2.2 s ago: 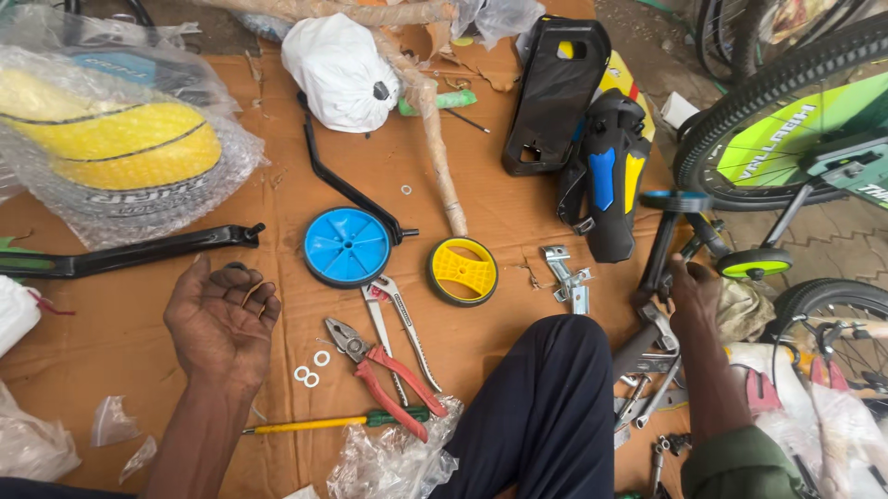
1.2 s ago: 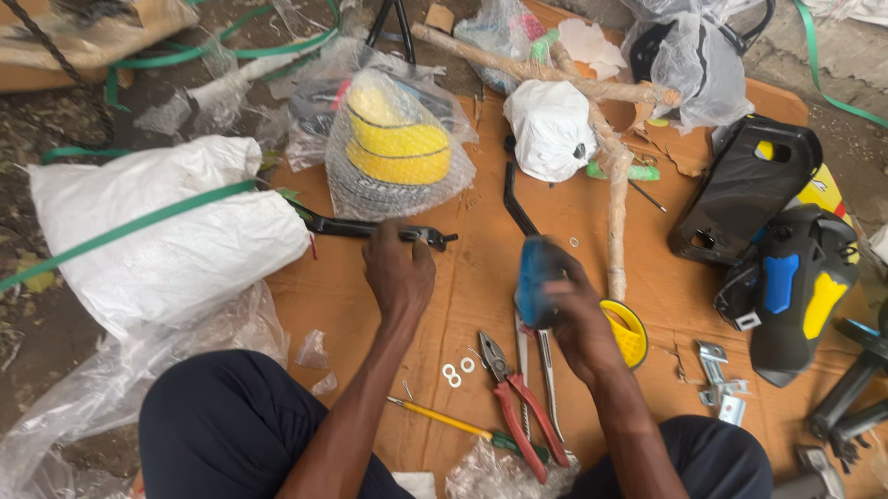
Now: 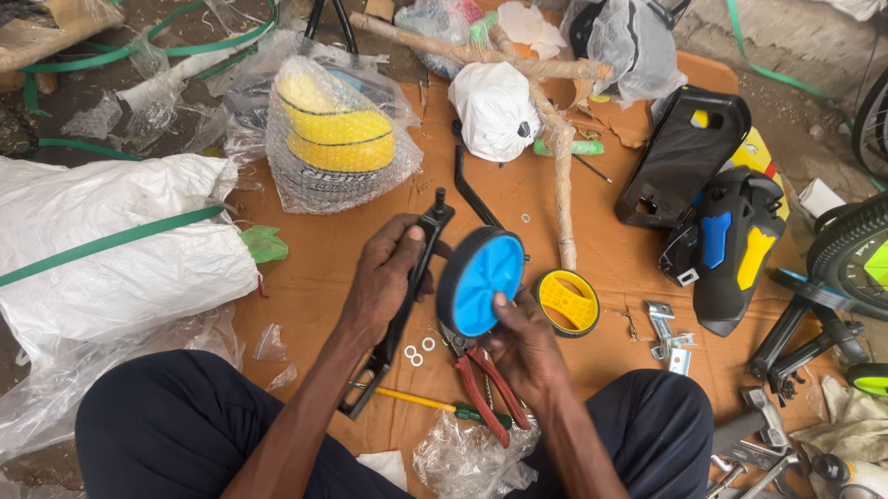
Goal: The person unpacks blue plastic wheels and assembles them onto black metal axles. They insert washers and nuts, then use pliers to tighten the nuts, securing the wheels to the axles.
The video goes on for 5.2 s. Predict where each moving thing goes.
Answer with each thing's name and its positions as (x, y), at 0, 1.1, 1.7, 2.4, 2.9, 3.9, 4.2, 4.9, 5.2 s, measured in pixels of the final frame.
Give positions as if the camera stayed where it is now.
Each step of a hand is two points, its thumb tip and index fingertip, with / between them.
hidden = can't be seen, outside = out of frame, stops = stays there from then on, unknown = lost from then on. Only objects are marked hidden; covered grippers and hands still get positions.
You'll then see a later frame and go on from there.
blue plastic wheel with black tire: (481, 281) (481, 260) (470, 255) (377, 190) (413, 233) (439, 247) (423, 229) (453, 241) (460, 246)
black metal axle bracket: (402, 308) (357, 323) (354, 306) (360, 303) (365, 301) (317, 321) (310, 334) (336, 269) (341, 268)
red-handled pliers: (479, 371) (479, 371) (479, 371) (484, 327) (501, 363) stops
thin metal cotter pin: hidden hidden hidden (423, 343) (423, 343) (423, 343) (437, 321) (485, 250) (473, 249)
left hand: (417, 233)/(430, 237) (435, 301)/(457, 262) (426, 285)/(445, 270) (378, 220)/(382, 235) (380, 220)/(401, 265) (428, 254)/(411, 281) (414, 236)/(410, 263) (441, 282)/(423, 261) (446, 287)/(431, 259)
right hand: (501, 300)/(496, 286) (465, 313)/(479, 290) (528, 277)/(530, 260) (484, 340)/(488, 317) (462, 328)/(460, 327) (477, 292)/(480, 288) (433, 343)/(430, 334) (499, 252)/(500, 245) (485, 245)/(486, 238)

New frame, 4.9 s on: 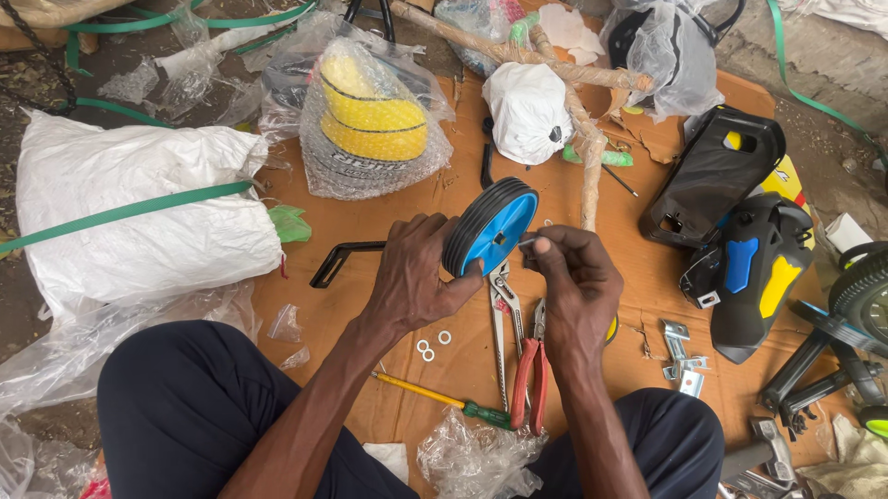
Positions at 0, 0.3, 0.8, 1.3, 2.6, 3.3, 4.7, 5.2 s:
blue plastic wheel with black tire: (491, 229) (497, 235) (495, 233) (496, 239) (458, 189) (444, 193) (468, 225) (468, 229)
black metal axle bracket: (375, 245) (378, 245) (378, 249) (377, 244) (416, 268) hidden (448, 177) (445, 177)
red-handled pliers: (533, 358) (533, 358) (533, 358) (533, 358) (535, 355) (554, 355) (500, 319) (498, 322)
thin metal cotter pin: (527, 241) (514, 239) (515, 233) (509, 247) hidden hidden hidden hidden
left hand: (478, 268)/(462, 246) (482, 274)/(469, 245) (482, 273)/(470, 249) (480, 277)/(467, 253) (444, 193)/(451, 176) (450, 198)/(436, 169) (466, 240)/(453, 203) (465, 245)/(457, 206)
right hand: (541, 244)/(541, 237) (527, 236)/(527, 229) (530, 233)/(530, 230) (525, 242)/(522, 235) (492, 383)/(544, 336) (543, 364)/(532, 335) (501, 346)/(479, 334) (499, 346)/(476, 342)

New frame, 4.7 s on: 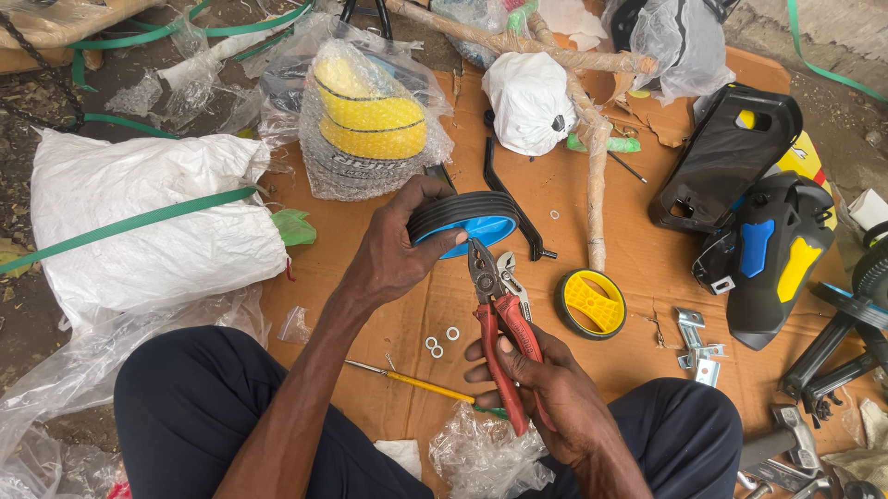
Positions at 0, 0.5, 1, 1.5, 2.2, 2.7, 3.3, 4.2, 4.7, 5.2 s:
blue plastic wheel with black tire: (463, 223) (464, 227) (462, 223) (449, 215) (455, 224) (463, 226) (423, 321) (426, 302) (431, 311) (436, 295)
black metal axle bracket: (441, 176) (438, 176) (441, 176) (438, 171) (441, 176) (442, 179) (428, 232) (432, 172) (452, 181) (412, 173)
red-handled pliers: (499, 316) (497, 319) (483, 320) (492, 317) (485, 316) (476, 323) (484, 386) (462, 395) (463, 399) (469, 400)
left hand: (462, 238)/(448, 201) (462, 243)/(452, 205) (461, 236)/(440, 201) (450, 226)/(424, 187) (456, 235)/(432, 195) (463, 243)/(442, 199) (457, 259)/(446, 282) (451, 228)/(449, 228) (465, 242)/(459, 240) (444, 221)/(442, 218)
right hand: (502, 343)/(481, 331) (500, 343)/(478, 340) (508, 336)/(465, 335) (493, 338)/(468, 321) (492, 334)/(462, 327) (493, 359)/(468, 336) (486, 417)/(471, 403) (495, 419)/(469, 385) (495, 413)/(471, 392) (499, 422)/(466, 385)

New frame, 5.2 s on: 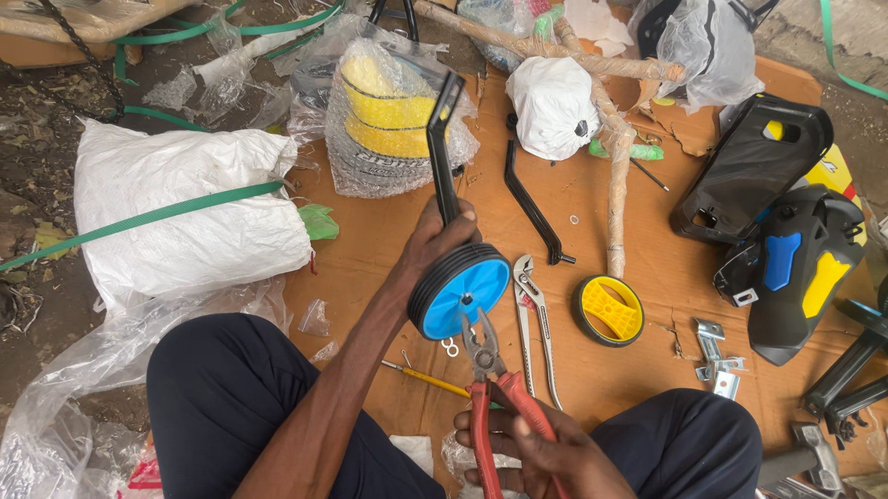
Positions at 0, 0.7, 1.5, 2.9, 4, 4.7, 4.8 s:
blue plastic wheel with black tire: (459, 291) (455, 294) (443, 262) (452, 267) (373, 164) (456, 257) (457, 258)
black metal axle bracket: (441, 169) (463, 155) (393, 117) (421, 128) (305, 71) (383, 150) (387, 152)
red-handled pliers: (497, 391) (493, 383) (490, 385) (511, 363) (569, 253) hidden hidden
small black cap nut: hidden hidden hidden hidden hidden (507, 269) (490, 258)
left hand: (471, 218)/(468, 215) (482, 225)/(478, 212) (423, 172)/(440, 163) (434, 170)/(458, 168) (284, 133)/(366, 90) (427, 229)/(428, 163) (428, 226)/(433, 165)
right hand: (518, 418)/(484, 381) (511, 411)/(473, 397) (512, 430)/(470, 400) (493, 393)/(506, 365) (440, 168)/(446, 154) (492, 291)/(502, 257) (487, 281)/(494, 246)

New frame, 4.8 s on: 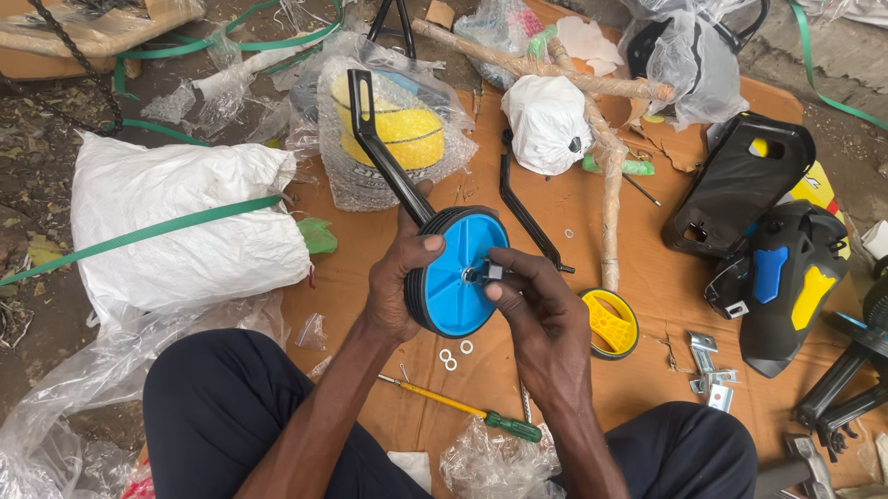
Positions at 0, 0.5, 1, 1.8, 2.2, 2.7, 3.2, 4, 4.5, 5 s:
blue plastic wheel with black tire: (459, 272) (459, 267) (459, 271) (464, 274) (472, 279) (469, 286) (468, 273) (475, 243) (440, 255) (457, 273)
black metal axle bracket: (390, 169) (396, 169) (390, 169) (394, 163) (410, 171) (414, 168) (389, 190) (365, 194) (339, 235) (362, 222)
red-handled pliers: hidden hidden hidden hidden hidden hidden hidden (540, 332) (564, 328) (514, 300)
small black cap nut: (491, 272) (492, 274) (486, 276) (478, 277) (484, 281) (482, 277) (481, 273) (486, 237) (449, 248) (469, 271)
left hand: (430, 241)/(434, 181) (422, 234)/(436, 187) (429, 243)/(430, 186) (459, 234)/(433, 186) (470, 237)/(456, 208) (479, 246)/(460, 212) (449, 229)/(472, 224) (410, 201)/(447, 191) (382, 228)/(413, 222) (410, 236)/(446, 233)
right hand: (488, 294)/(495, 260) (500, 288)/(502, 256) (492, 290)/(493, 258) (471, 296)/(482, 267) (478, 298)/(486, 271) (477, 303)/(486, 286) (479, 291)/(494, 270) (531, 328)/(571, 302) (547, 348)/(553, 332) (518, 340)/(533, 311)

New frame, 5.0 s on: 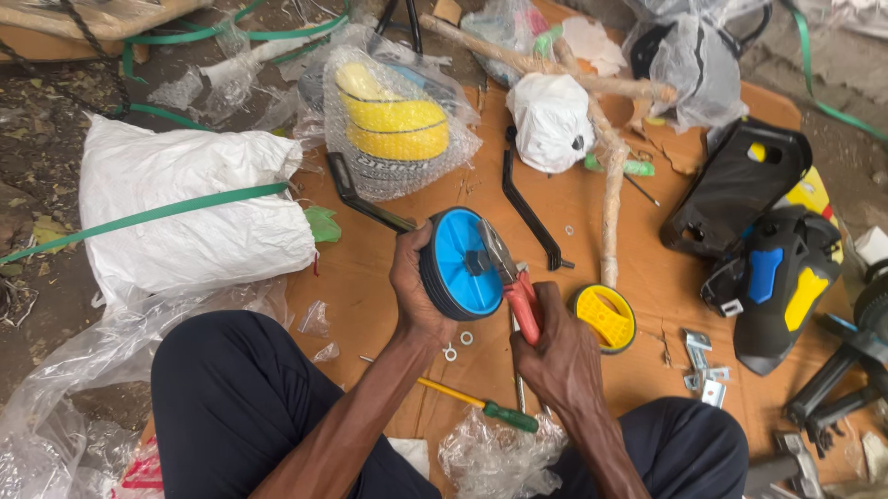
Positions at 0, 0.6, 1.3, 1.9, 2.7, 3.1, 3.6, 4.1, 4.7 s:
blue plastic wheel with black tire: (463, 263) (463, 259) (484, 271) (489, 271) (489, 277) (485, 276) (472, 264) (465, 261) (464, 260)
black metal axle bracket: (370, 209) (363, 206) (394, 185) (405, 178) (403, 191) (400, 195) (381, 214) (378, 223) (376, 221)
red-handled pliers: (518, 292) (535, 323) (516, 349) stops
small black cap nut: (476, 262) (477, 256) (510, 274) (514, 281) (507, 277) (499, 276) (481, 259) (469, 253) (472, 253)
left hand: (418, 225)/(453, 223) (416, 224)/(448, 224) (456, 239)/(450, 207) (452, 241)/(452, 198) (467, 235)/(483, 230) (467, 233)/(493, 246) (424, 223)/(461, 231) (413, 221)/(452, 227) (415, 221)/(458, 227)
right hand: (520, 332)/(536, 303) (519, 351)/(550, 324) (521, 292)/(519, 264) (524, 298)/(526, 269) (517, 291)/(517, 267) (508, 288)/(510, 267) (491, 271)/(494, 249) (478, 267)/(476, 237) (482, 264)/(477, 238)

